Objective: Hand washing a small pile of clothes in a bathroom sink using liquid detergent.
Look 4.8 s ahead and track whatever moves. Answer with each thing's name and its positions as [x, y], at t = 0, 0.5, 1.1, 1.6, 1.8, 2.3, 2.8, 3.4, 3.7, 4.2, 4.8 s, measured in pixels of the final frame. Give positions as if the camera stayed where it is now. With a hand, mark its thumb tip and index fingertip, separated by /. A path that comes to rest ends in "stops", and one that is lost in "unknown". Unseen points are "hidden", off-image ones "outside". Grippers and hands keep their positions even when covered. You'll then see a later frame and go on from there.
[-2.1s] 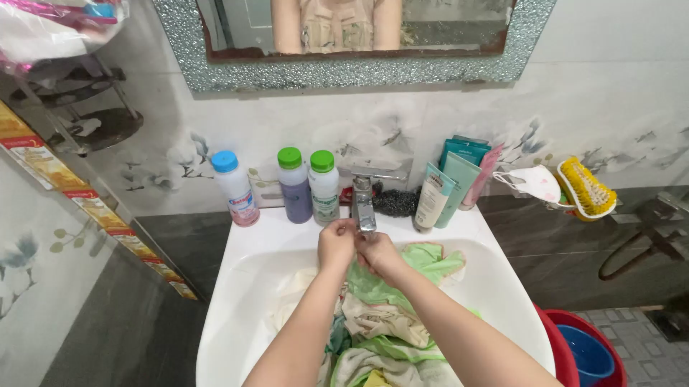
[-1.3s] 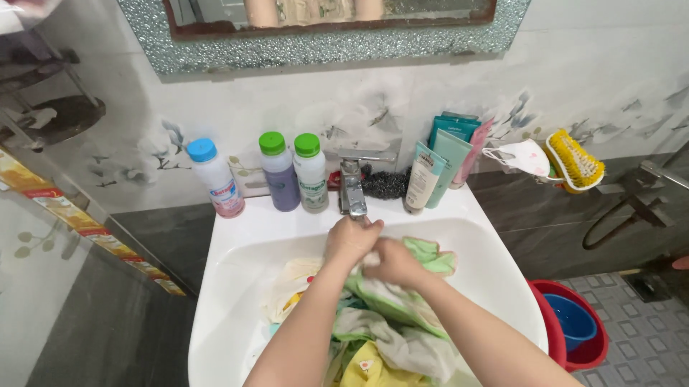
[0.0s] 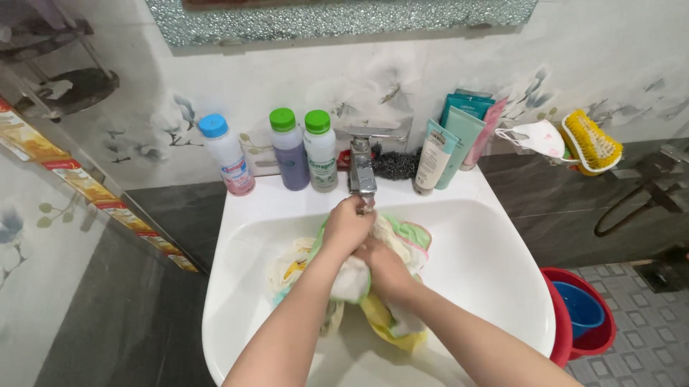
pile of small wet clothes: [361, 277] [363, 290] [364, 287] [370, 291] [367, 290] [368, 299] stops
white detergent bottle with green label: [322, 158] [322, 158] [322, 158] [322, 158] [322, 158] [322, 158] [330, 160] [353, 199] [374, 198] [415, 194] [419, 201]
green bottle cap: [318, 120] [318, 120] [318, 120] [318, 120] [318, 120] [318, 120] [331, 134] [354, 156] [356, 165] [336, 172] [318, 178]
left hand: [374, 213]/[368, 205] [363, 206]/[360, 205] [368, 240]/[366, 233] [392, 277]/[380, 229] [388, 278]/[376, 238] [341, 182]/[341, 181] [336, 133]/[323, 110] [372, 148]/[350, 145] [369, 157]/[352, 162] [301, 168]/[307, 189] [338, 162]/[328, 195]
right hand: [363, 267]/[347, 252] [374, 229]/[362, 215] [360, 200]/[351, 211] [352, 212]/[344, 214] [350, 207]/[337, 217] [376, 208]/[365, 210] [370, 220]/[364, 228] [359, 223]/[353, 176] [361, 232]/[353, 195] [407, 210]/[411, 176] [430, 206]/[413, 181]

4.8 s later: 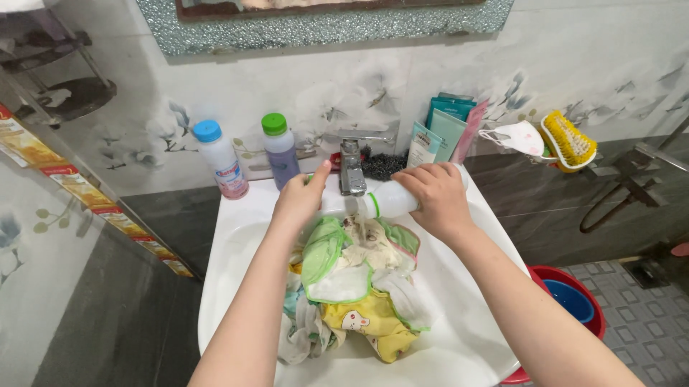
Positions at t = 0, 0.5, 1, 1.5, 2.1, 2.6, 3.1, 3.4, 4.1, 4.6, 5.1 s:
pile of small wet clothes: [352, 290] [352, 290] [352, 290] [352, 290] [352, 290] [349, 293] [348, 308] [350, 307] [342, 306] [344, 311] [337, 304]
white detergent bottle with green label: [404, 197] [402, 191] [400, 187] [392, 176] [382, 222] [317, 183] [326, 172] [323, 163] stops
green bottle cap: [309, 178] [321, 173] [334, 166] [357, 158] [357, 181] [306, 136] [322, 133] stops
left hand: [326, 162]/[318, 195] [331, 166]/[322, 182] [349, 162]/[343, 170] [370, 142]/[354, 160] [372, 175]/[364, 175] [318, 133]/[302, 136] [337, 142]/[305, 123] [344, 168]/[326, 167] [350, 287]/[349, 264] [355, 303]/[336, 285] [350, 306]/[325, 290]
right hand: [414, 201]/[397, 178] [414, 195]/[393, 173] [406, 192]/[392, 169] [383, 191]/[387, 162] [382, 249]/[360, 231] [373, 241]/[376, 229] [333, 305]/[347, 295] [351, 262]/[356, 276] [372, 272]/[368, 268] [360, 275]/[356, 271] [354, 259]/[353, 257]

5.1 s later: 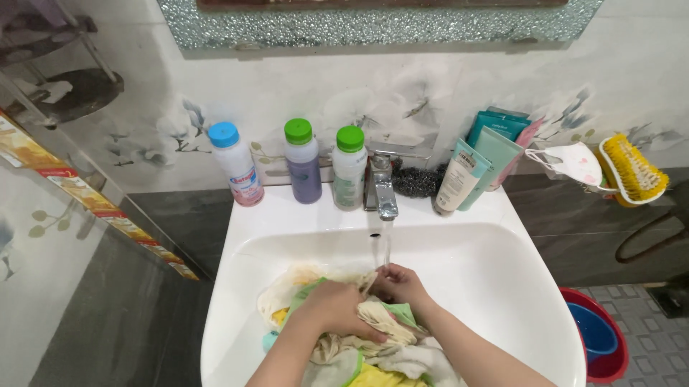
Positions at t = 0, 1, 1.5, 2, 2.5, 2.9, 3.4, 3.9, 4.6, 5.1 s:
pile of small wet clothes: [361, 339] [365, 346] [366, 347] [395, 324] [390, 317] [392, 313] [376, 325] [401, 306] [389, 327] [396, 311]
left hand: [378, 347]/[348, 322] [401, 267]/[395, 264] [377, 273]/[367, 268] [402, 262]/[400, 264] [379, 313]/[378, 267] [376, 259]/[375, 262] [353, 323]/[326, 271] [392, 248]/[392, 225] [395, 290]/[378, 266] [383, 286]/[371, 267]
right hand: [378, 282]/[377, 279] [393, 287]/[390, 285] [386, 318]/[385, 286] [430, 283]/[436, 254] [406, 304]/[405, 261] [405, 243]/[400, 246] [385, 332]/[377, 268] [425, 280]/[431, 241] [388, 287]/[401, 264] [416, 286]/[431, 281]

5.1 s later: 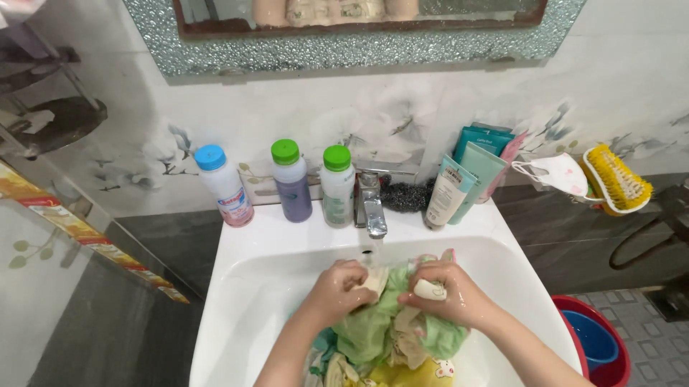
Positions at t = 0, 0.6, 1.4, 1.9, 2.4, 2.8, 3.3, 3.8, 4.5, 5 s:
pile of small wet clothes: [382, 328] [367, 323] [380, 328] [391, 327] [385, 328] [403, 325] [404, 320] [395, 318] [398, 327] [396, 315]
left hand: [370, 302]/[358, 283] [336, 304]/[312, 282] [400, 318]/[380, 262] [404, 308]/[383, 273] [365, 323]/[321, 292] [390, 281]/[387, 265] [403, 299]/[371, 273] [383, 292]/[364, 265] [394, 319]/[355, 264] [365, 302]/[366, 274]
right hand: [402, 300]/[418, 295] [387, 333]/[372, 295] [388, 262]/[399, 270] [392, 189]/[398, 168] [376, 175]/[400, 180] [379, 175]/[399, 181] [360, 185]/[391, 198] [389, 284]/[397, 264] [441, 338]/[446, 294] [408, 291]/[408, 272]

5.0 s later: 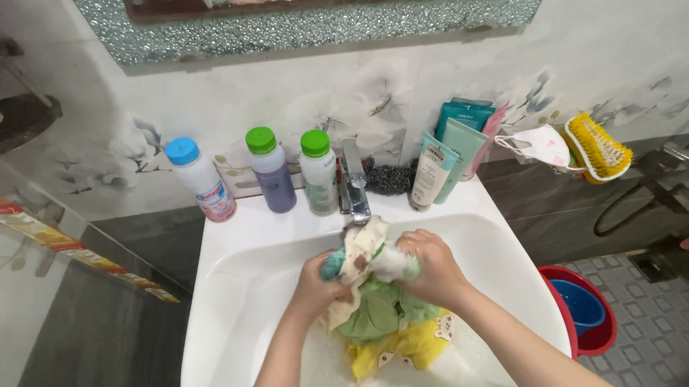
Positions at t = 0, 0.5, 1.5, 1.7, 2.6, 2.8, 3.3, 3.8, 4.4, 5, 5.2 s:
pile of small wet clothes: [382, 301] [373, 318] [378, 307] [376, 310] [378, 299] [376, 305] [369, 316] [378, 311] [384, 335] [384, 334] [383, 324]
left hand: [350, 290]/[351, 263] [383, 314]/[353, 255] [341, 299]/[340, 304] [358, 288]/[332, 273] [361, 270]/[348, 255] [339, 292]/[325, 283] [364, 303]/[357, 278] [372, 265]/[364, 248] [395, 334]/[357, 268] [356, 298]/[355, 279] [356, 286]/[345, 270]
right hand: [393, 276]/[392, 257] [378, 304]/[368, 248] [390, 310]/[381, 283] [396, 270]/[397, 267] [381, 258]/[389, 251] [408, 297]/[422, 273] [379, 317]/[391, 274] [383, 266]/[387, 247] [397, 350]/[396, 299] [396, 305]/[382, 276] [408, 259]/[405, 255]

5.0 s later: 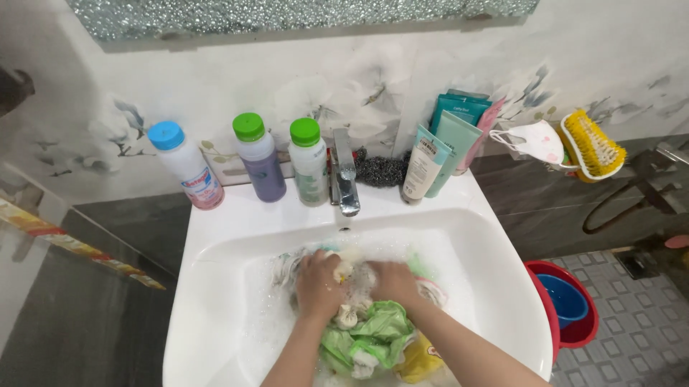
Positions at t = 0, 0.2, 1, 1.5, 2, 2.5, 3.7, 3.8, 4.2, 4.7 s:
pile of small wet clothes: [366, 317] [365, 307] [346, 298] [340, 312] [345, 318] [348, 314] [350, 319] [352, 320] [352, 310] [343, 300]
left hand: [339, 281]/[339, 263] [340, 270]/[330, 253] [327, 232]/[340, 225] [346, 345]/[327, 262] [338, 289]/[334, 270] [329, 279]/[312, 245] [345, 323]/[329, 260] [340, 314]/[330, 265] [326, 272]/[332, 261] [307, 318]/[299, 258]
right hand: [379, 289]/[367, 260] [393, 244]/[390, 240] [353, 223]/[352, 219] [342, 363]/[327, 281] [363, 277]/[362, 263] [343, 277]/[359, 261] [376, 307]/[369, 259] [375, 302]/[384, 272] [388, 257]/[386, 251] [365, 315]/[368, 290]

